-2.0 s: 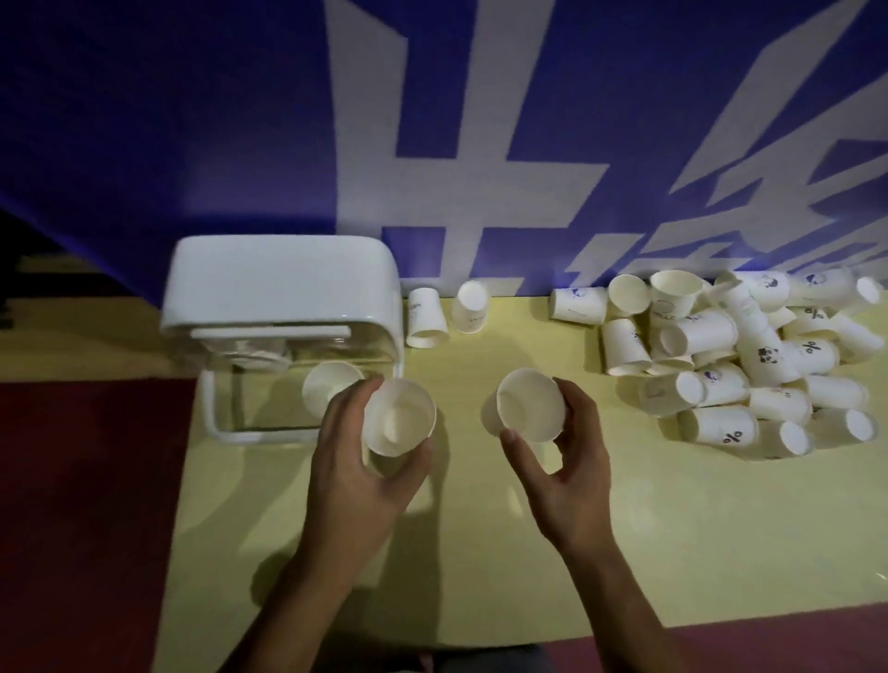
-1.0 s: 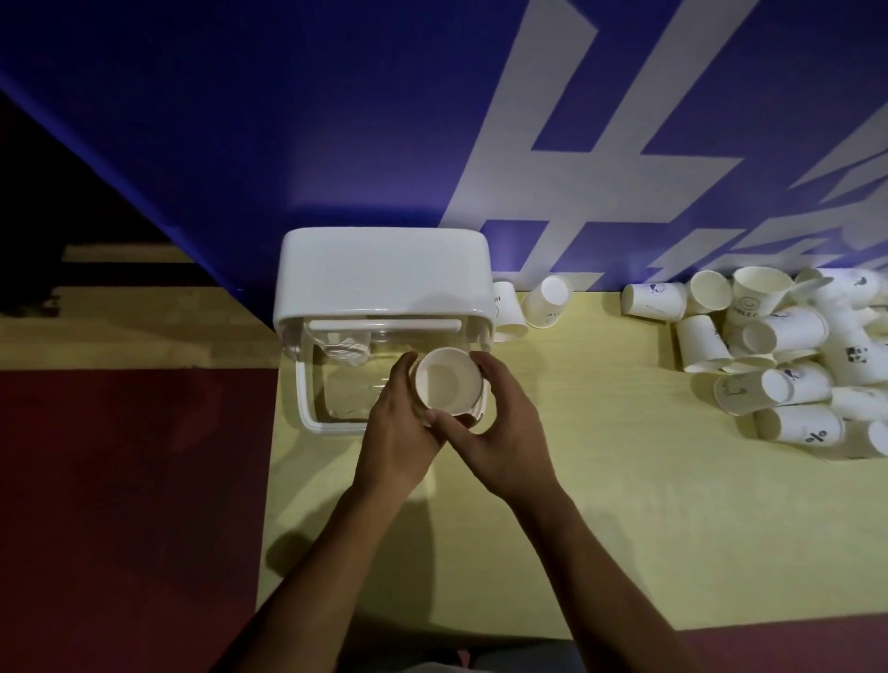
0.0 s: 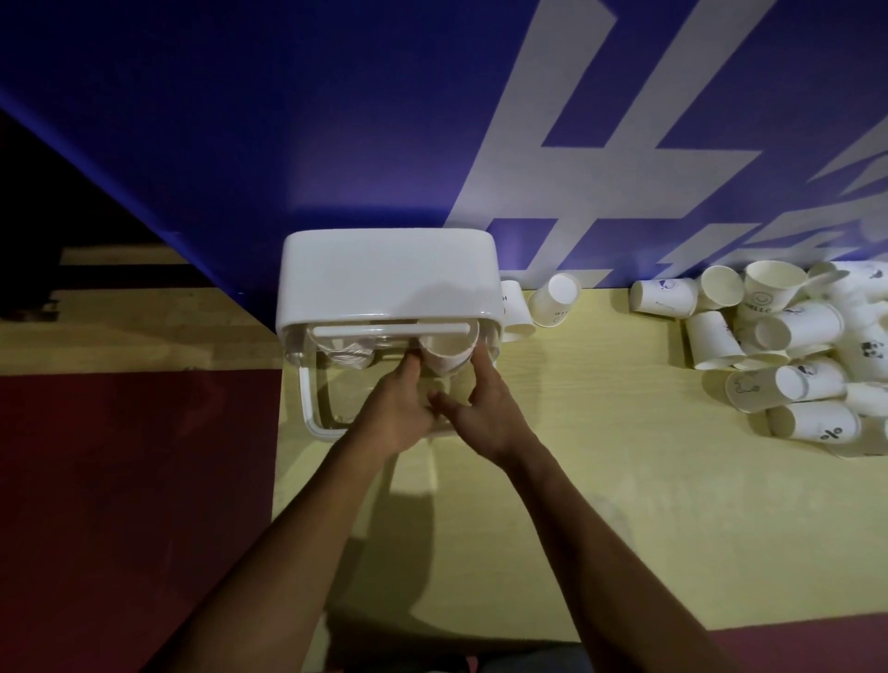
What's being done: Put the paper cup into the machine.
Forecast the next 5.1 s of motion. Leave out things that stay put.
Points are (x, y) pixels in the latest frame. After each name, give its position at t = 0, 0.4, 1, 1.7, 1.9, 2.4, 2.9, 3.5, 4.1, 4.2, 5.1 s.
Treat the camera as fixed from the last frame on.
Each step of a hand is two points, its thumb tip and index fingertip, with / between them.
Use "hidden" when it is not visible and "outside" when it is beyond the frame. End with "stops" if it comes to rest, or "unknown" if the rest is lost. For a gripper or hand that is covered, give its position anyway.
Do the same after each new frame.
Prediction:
white HELLO paper cup: (515, 308) (515, 308) (515, 308) (515, 308) (515, 308) (524, 305) (525, 309) (505, 426) (350, 393) (350, 396) hidden
white HELLO smiley paper cup: (555, 300) (555, 300) (555, 300) (555, 300) (555, 300) (555, 300) (558, 299) (593, 374) (472, 435) (444, 427) (355, 397)
left hand: (441, 406)/(430, 351) (424, 399)/(430, 350) (583, 403)/(537, 387) (538, 312)/(490, 347) (535, 310)/(497, 339) (545, 311)/(497, 340) (547, 309)/(500, 336) (535, 437)/(461, 407) (383, 412)/(346, 363) (380, 416)/(347, 369) (367, 424)/(343, 371)
right hand: (432, 396)/(460, 327) (432, 385)/(459, 327) (599, 510)/(583, 489) (682, 487)/(667, 477) (679, 450)/(665, 441) (607, 336)/(606, 314) (553, 332)/(561, 285) (581, 393)/(598, 369) (486, 412)/(502, 391) (451, 419)/(474, 390) (336, 417)/(353, 379)

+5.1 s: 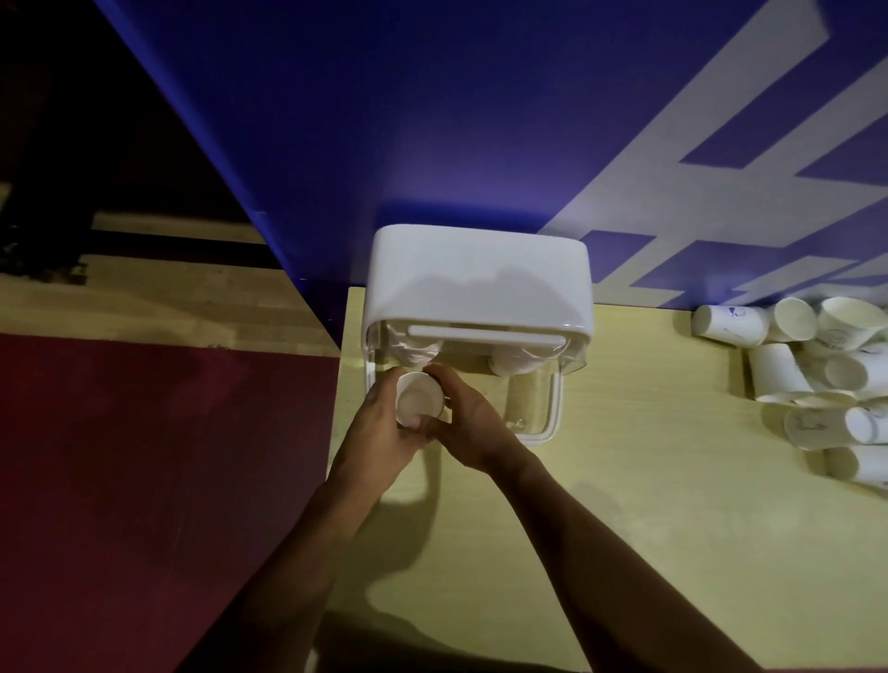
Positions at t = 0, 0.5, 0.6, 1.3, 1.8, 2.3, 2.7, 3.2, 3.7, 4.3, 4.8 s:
paper cup with blue logo: (857, 372) (857, 372) (857, 372) (859, 366) outside (862, 465) (628, 481) (365, 488) (378, 416) (413, 401) (406, 403)
paper cup with panda print: outside outside outside outside outside outside (810, 486) (452, 416) (417, 403) hidden hidden
left hand: (432, 428)/(411, 371) (611, 507)/(593, 463) (664, 498)/(665, 452) outside outside outside/(887, 450) (678, 509)/(639, 448) (398, 525)/(348, 466) (408, 442)/(357, 392) (430, 421)/(395, 375) (600, 486)/(552, 436)
right hand: (405, 419)/(421, 380) (636, 496)/(638, 487) (694, 524)/(691, 517) outside outside outside (802, 523)/(828, 469) (426, 447)/(467, 378) (391, 428)/(412, 373) (433, 414)/(416, 383) (626, 510)/(617, 481)

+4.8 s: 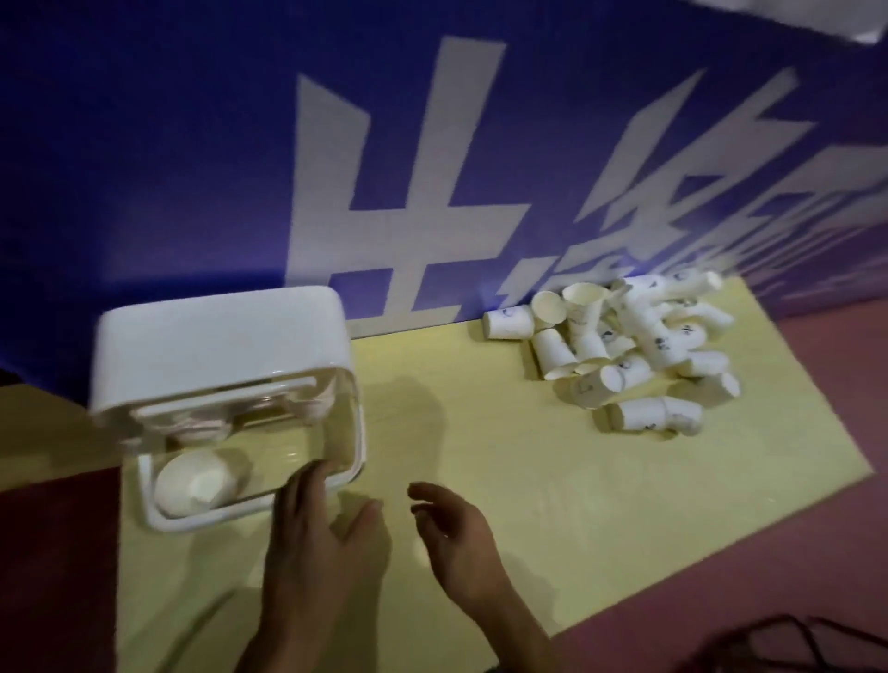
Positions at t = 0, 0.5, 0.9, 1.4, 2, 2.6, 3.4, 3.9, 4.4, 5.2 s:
paper cup with Hi cartoon: (598, 386) (598, 386) (600, 382) (622, 397) (436, 461) (174, 480) hidden hidden hidden hidden
paper cup with cartoon outline: (683, 415) (683, 415) (683, 415) (674, 415) (615, 437) (323, 500) (191, 479) stops
paper cup with percent sign: (638, 415) (638, 415) (638, 415) (638, 415) (638, 415) (638, 415) (638, 415) (638, 415) (638, 415) (717, 370)
left hand: (374, 503)/(336, 469) (639, 413)/(618, 363) (621, 393)/(597, 372) (651, 393)/(622, 371) (476, 503)/(424, 439) (203, 507)/(130, 455) (224, 520)/(177, 449) (252, 503)/(212, 461) (650, 449)/(642, 409) (752, 390)/(720, 348)
right hand: (422, 516)/(405, 491) (666, 488)/(656, 478) (715, 453)/(715, 447) (679, 442)/(689, 407) (607, 462)/(640, 432) (324, 534)/(354, 469) (171, 511)/(201, 443) (297, 484)/(304, 455) (659, 509)/(654, 500) (696, 410)/(712, 393)

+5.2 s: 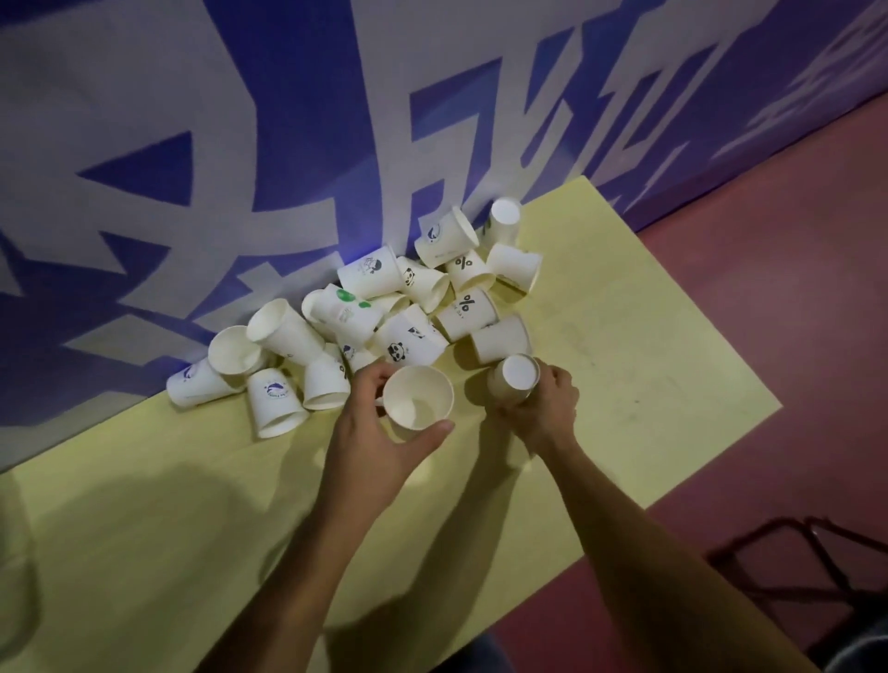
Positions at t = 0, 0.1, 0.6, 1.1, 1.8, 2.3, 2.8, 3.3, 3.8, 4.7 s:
paper cup with percent sign: (418, 398) (409, 394) (286, 444) outside outside outside hidden hidden hidden hidden
paper cup with dark logo: (513, 379) (509, 376) (450, 415) outside outside outside outside outside stops
paper cup with panda print: (411, 340) (411, 340) (411, 340) (411, 340) (411, 340) (411, 340) (411, 340) (411, 340) (420, 338) (374, 396)
left hand: (450, 429)/(398, 373) (441, 423)/(389, 371) (310, 477)/(249, 427) outside outside outside outside (16, 640)/outside (413, 400)/(427, 327) (408, 418)/(363, 366)
right hand: (491, 410)/(527, 370) (491, 403)/(519, 371) (410, 457)/(453, 406) outside outside outside outside (169, 628)/(202, 567) (504, 444)/(506, 418) (502, 377)/(517, 328)

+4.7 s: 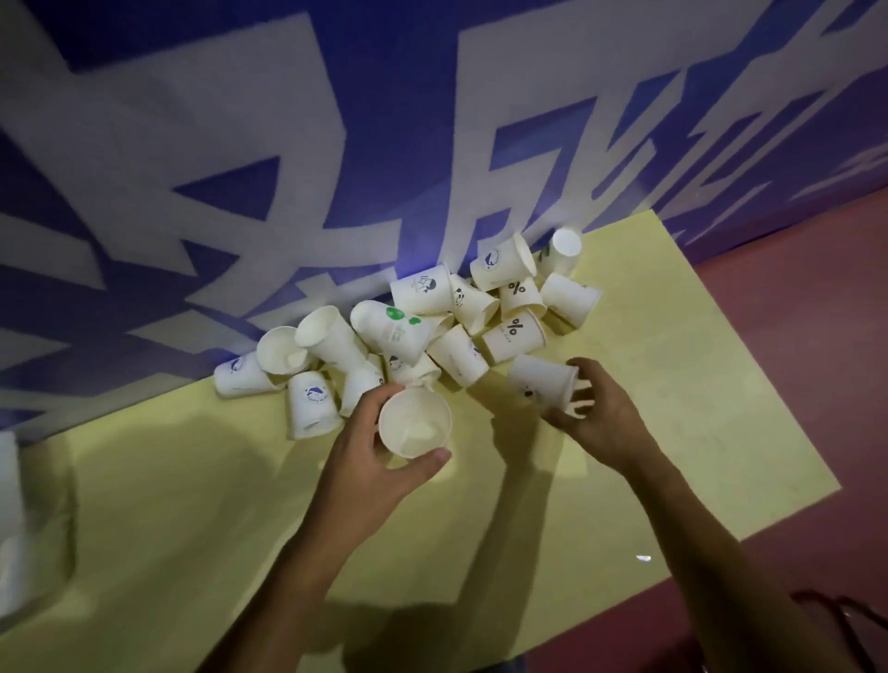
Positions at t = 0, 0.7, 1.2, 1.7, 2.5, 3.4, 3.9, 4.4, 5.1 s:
paper cup with panda print: (415, 423) outside outside outside hidden hidden hidden hidden hidden
paper cup with dark logo: (542, 382) outside outside outside outside hidden hidden hidden hidden
paper cup with green leaf print: (391, 330) (391, 330) (391, 330) (391, 330) (391, 330) (399, 326) (427, 362) (228, 500) outside
paper cup with percent sign: (513, 336) (513, 336) (513, 336) (513, 336) (513, 336) (513, 336) (526, 391) (348, 465) outside
left hand: (450, 456)/(409, 395) outside outside outside outside (434, 363)/(444, 304) (451, 388)/(416, 321) (244, 537)/(211, 462) outside
right hand: (543, 416)/(564, 367) outside outside outside outside (542, 456)/(540, 441) (547, 430)/(546, 361) (348, 508)/(400, 418) outside

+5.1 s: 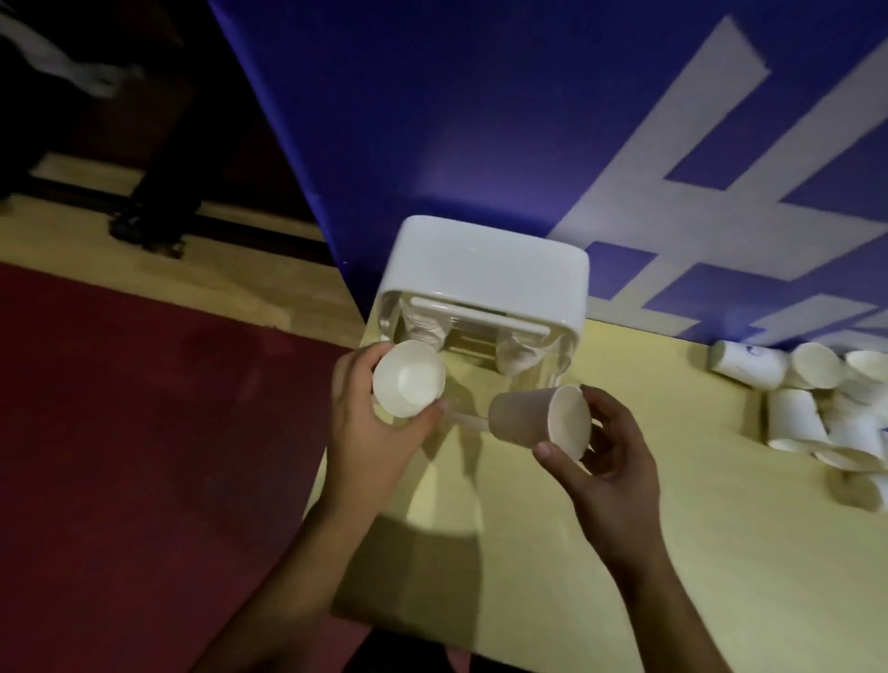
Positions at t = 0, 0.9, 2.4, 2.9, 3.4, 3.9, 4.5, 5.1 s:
paper cup with percent sign: (540, 419) (409, 360) hidden hidden hidden (495, 374) hidden hidden
white HELLO paper cup: (866, 379) (866, 379) (869, 370) outside (838, 451) (602, 424) (412, 357) (402, 372)
paper cup with dark green cartoon: outside outside outside outside outside (749, 417) (525, 394) (420, 361)
left hand: (448, 408)/(396, 353) (428, 408)/(408, 336) outside/(857, 348) outside outside/(856, 429) (652, 463)/(607, 387) (441, 384)/(400, 321) (427, 397)/(415, 337)
right hand: (532, 447)/(574, 394) (385, 384)/(425, 331) outside outside outside (739, 437)/(786, 399) (516, 411)/(561, 362) (393, 390)/(436, 334)

